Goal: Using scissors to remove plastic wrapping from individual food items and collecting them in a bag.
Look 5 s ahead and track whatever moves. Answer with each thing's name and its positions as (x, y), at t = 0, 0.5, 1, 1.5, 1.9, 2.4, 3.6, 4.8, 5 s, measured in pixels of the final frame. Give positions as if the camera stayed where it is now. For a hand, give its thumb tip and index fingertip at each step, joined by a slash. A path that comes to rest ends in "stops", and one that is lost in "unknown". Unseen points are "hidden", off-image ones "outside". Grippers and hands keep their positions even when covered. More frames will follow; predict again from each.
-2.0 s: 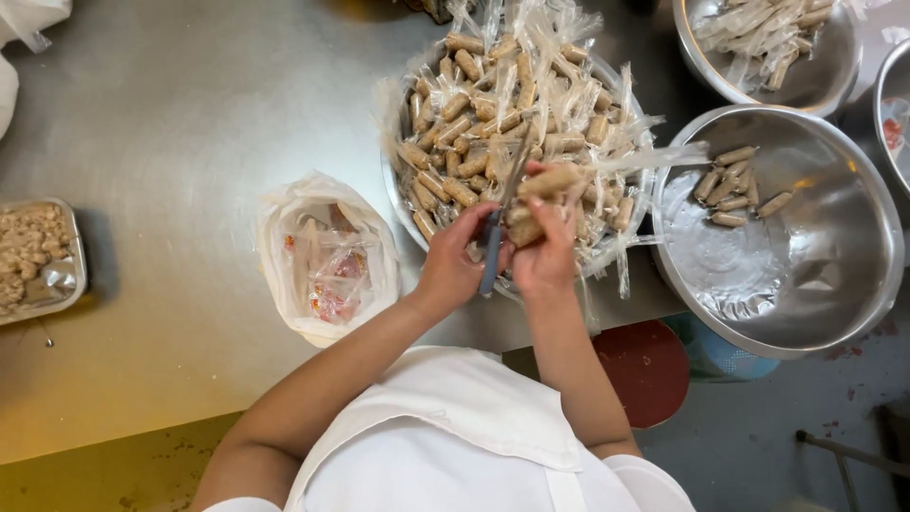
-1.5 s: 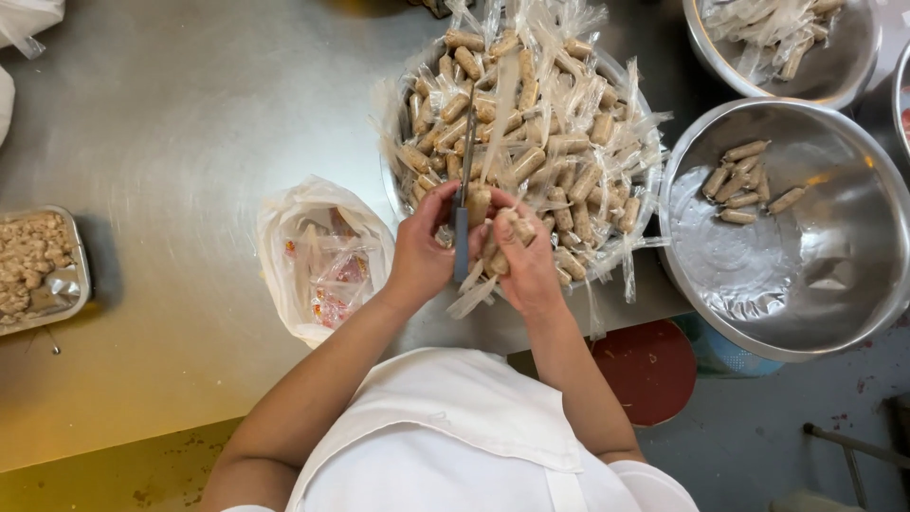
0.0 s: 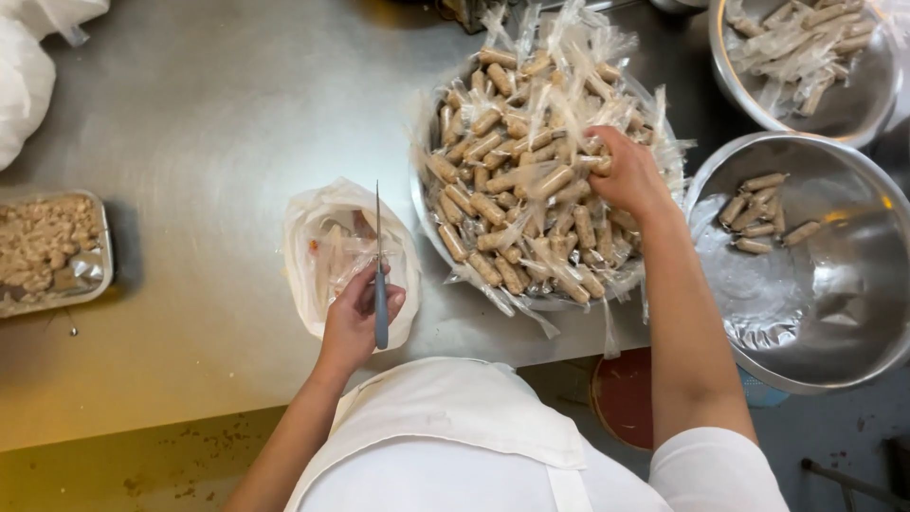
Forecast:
scissors with blue-grey handles: (380, 272) (336, 325) (326, 349) (316, 357) (313, 368) (311, 372) (308, 365) (321, 367) (324, 366)
bunch of plastic-wrapped sausages: (600, 156) (632, 155) (395, 264) (380, 289) (375, 296) (369, 306) (362, 316) (406, 240) (408, 242)
left hand: (400, 300)/(384, 269) (359, 348)/(352, 322) (334, 384)/(324, 373) (316, 393)/(310, 387) (316, 404)/(314, 397) (314, 406)/(312, 404) (311, 394)/(315, 396) (331, 392)/(338, 403) (335, 395)/(341, 406)
right hand: (589, 179)/(587, 133) (599, 157)/(628, 119) (383, 285)/(381, 222) (376, 317)/(365, 260) (379, 315)/(364, 259) (384, 314)/(356, 265) (377, 331)/(346, 281) (406, 226)/(411, 218) (408, 225)/(412, 221)

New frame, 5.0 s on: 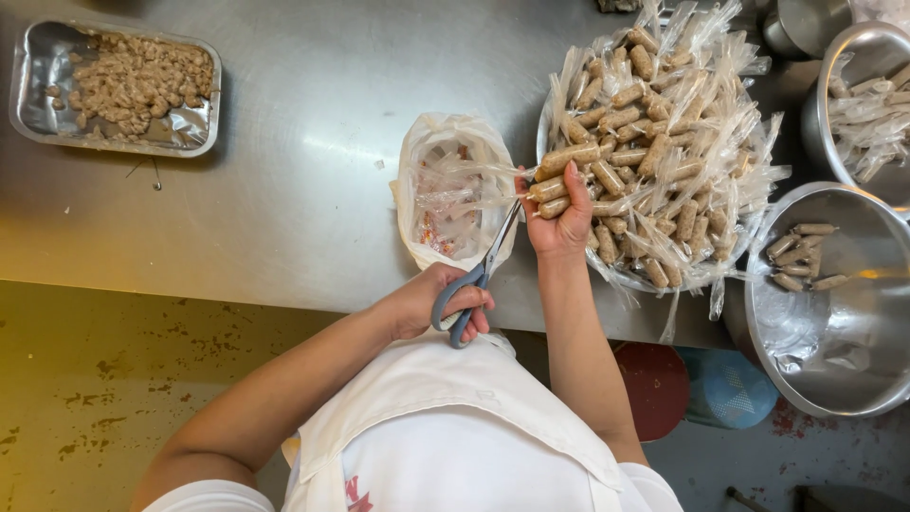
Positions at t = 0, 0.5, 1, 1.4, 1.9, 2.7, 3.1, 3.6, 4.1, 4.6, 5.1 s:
scissors with blue-grey handles: (483, 269) (479, 262) (472, 265) (458, 266) (472, 253) (520, 256) (507, 253) stops
bunch of plastic-wrapped sausages: (559, 181) (542, 197) (538, 208) (572, 225) hidden hidden hidden hidden hidden hidden hidden
bunch of plastic-wrapped sausages: hidden hidden hidden hidden hidden hidden (772, 223) (773, 218) (734, 215) (742, 218) (826, 240)
left hand: (491, 296)/(488, 309) (488, 290)/(484, 302) (477, 285)/(480, 302) (466, 278)/(465, 294) (481, 267)/(484, 280) (529, 267)/(530, 280) (519, 265)/(519, 275) stops
right hand: (570, 164)/(566, 163) (550, 182)/(548, 182) (535, 195)/(553, 185) (569, 218)/(606, 212) (751, 223)/(753, 206) (693, 227)/(716, 227) (742, 214)/(753, 216) (746, 222)/(771, 211) (720, 211)/(741, 203) (751, 195)/(750, 203) (777, 242)/(813, 222)

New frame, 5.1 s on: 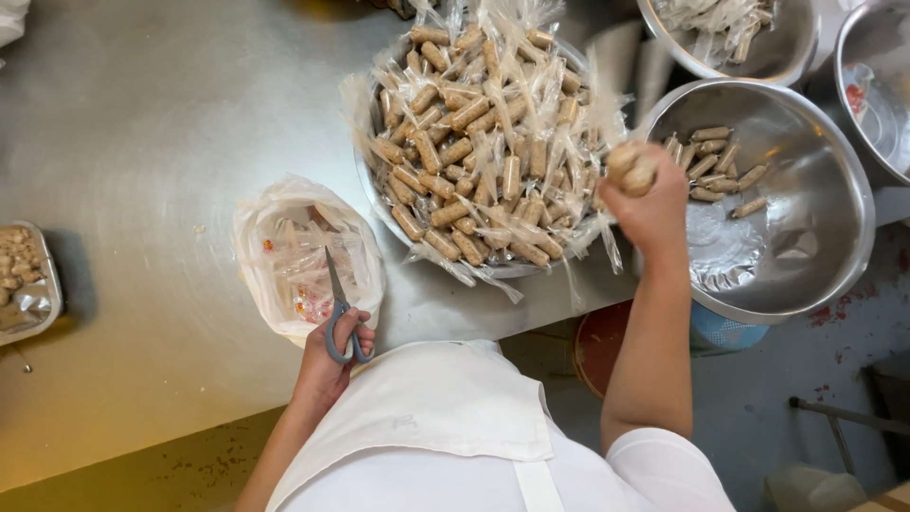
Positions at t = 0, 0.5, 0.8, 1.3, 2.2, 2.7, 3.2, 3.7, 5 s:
scissors with blue-grey handles: (341, 304) (308, 307) (314, 341) (275, 352) (273, 354) (268, 353) (270, 359) (235, 353) (253, 355)
bunch of plastic-wrapped sausages: (630, 169) (601, 211) (420, 224) (335, 263) (333, 271) (337, 282) (336, 284) (311, 235) (312, 238)
left hand: (356, 310)/(368, 317) (329, 312)/(338, 320) (321, 371)/(322, 347) (275, 385)/(277, 378) (273, 390)/(274, 385) (269, 390)/(269, 391) (272, 391)/(273, 389) (242, 382)/(258, 382) (257, 380)/(276, 392)
right hand: (588, 190)/(612, 156) (575, 215)/(591, 198) (401, 258)/(410, 211) (335, 300)/(324, 264) (349, 282)/(335, 266) (356, 292)/(342, 276) (355, 293)/(340, 279) (297, 254)/(295, 228) (295, 241)/(314, 213)

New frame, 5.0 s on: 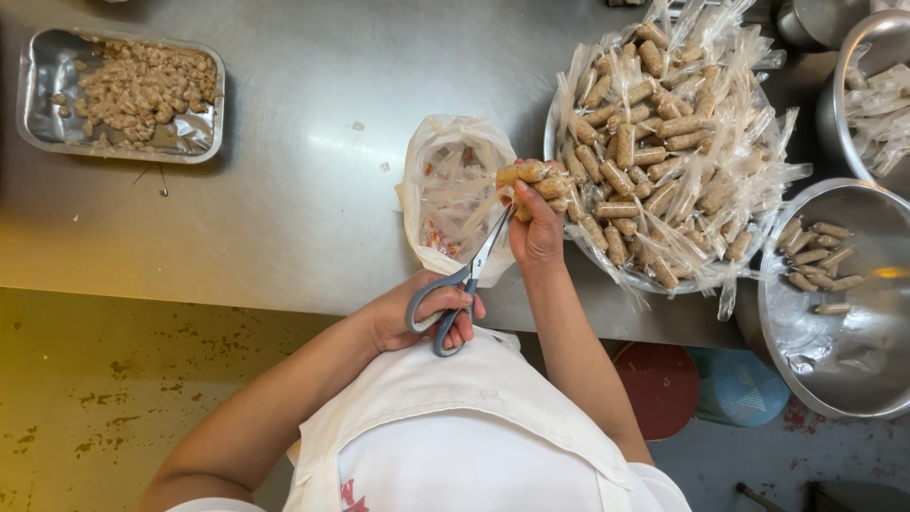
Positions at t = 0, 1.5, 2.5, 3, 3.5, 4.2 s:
scissors with blue-grey handles: (471, 273) (468, 270) (441, 252) (511, 255) (525, 250) (526, 254)
bunch of plastic-wrapped sausages: (533, 186) (536, 204) (764, 234) hidden hidden hidden
left hand: (473, 297)/(476, 313) (474, 294)/(476, 309) (452, 270)/(456, 283) (521, 271)/(518, 281) (534, 268)/(531, 278) (540, 266)/(538, 276)
right hand: (517, 183)/(545, 165) (528, 198)/(531, 183) (799, 254)/(779, 230) unknown

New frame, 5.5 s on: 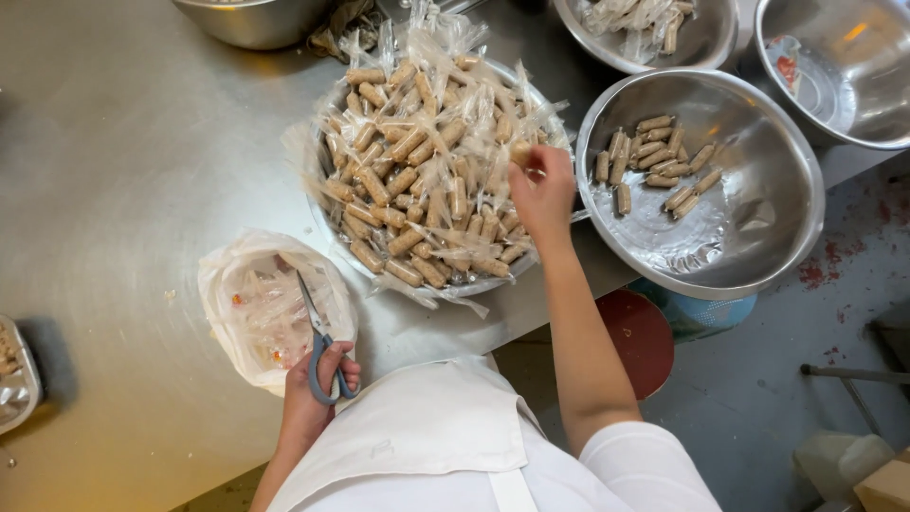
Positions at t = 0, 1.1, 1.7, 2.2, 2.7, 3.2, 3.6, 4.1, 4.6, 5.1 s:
scissors with blue-grey handles: (320, 337) (333, 327) (329, 324) (328, 327) (324, 327) (323, 326) (313, 332) (220, 367) (244, 402) (243, 407)
bunch of plastic-wrapped sausages: (523, 155) (530, 200) (489, 257) (487, 222) (513, 220) (519, 235) (510, 235) (528, 217) (297, 306) (293, 321)
left hand: (339, 344)/(352, 348) (350, 333)/(362, 339) (347, 335)/(359, 339) (347, 335)/(358, 339) (343, 335)/(353, 341) (342, 334)/(353, 340) (333, 338)/(343, 345) (248, 374)/(255, 379) (252, 441)/(245, 439) (247, 445)/(243, 442)
right hand: (510, 171)/(517, 163) (515, 199)/(534, 181) (495, 277)/(492, 260) (480, 227)/(491, 216) (498, 219)/(503, 199) (499, 236)/(524, 214) (473, 242)/(505, 229) (515, 209)/(522, 202) (288, 342)/(288, 288) (294, 349)/(280, 308)

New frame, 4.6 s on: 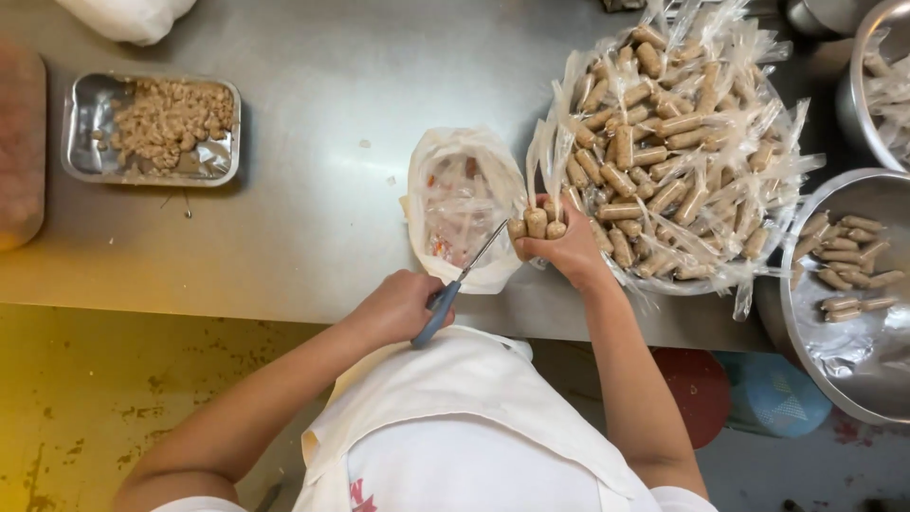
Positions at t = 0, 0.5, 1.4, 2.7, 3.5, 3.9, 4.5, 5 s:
scissors with blue-grey handles: (456, 283) (448, 286) (452, 289) (435, 268) (481, 278) (481, 272) (473, 274) (469, 271)
bunch of plastic-wrapped sausages: (536, 226) (523, 237) (502, 245) (528, 221) (552, 197) (541, 202) (541, 208) (543, 211)
left hand: (457, 319)/(438, 313) (444, 320)/(429, 314) (442, 321)/(432, 310) (440, 295)/(441, 298) (487, 306)/(486, 321) (487, 298)/(484, 311) (478, 296)/(480, 311) (475, 290)/(479, 308)
right hand: (514, 252)/(532, 206) (511, 260)/(516, 219) (494, 268)/(491, 213) (511, 234)/(524, 228) (554, 187)/(551, 172) (539, 192)/(536, 178) (536, 194)/(540, 185) (540, 199)/(543, 192)

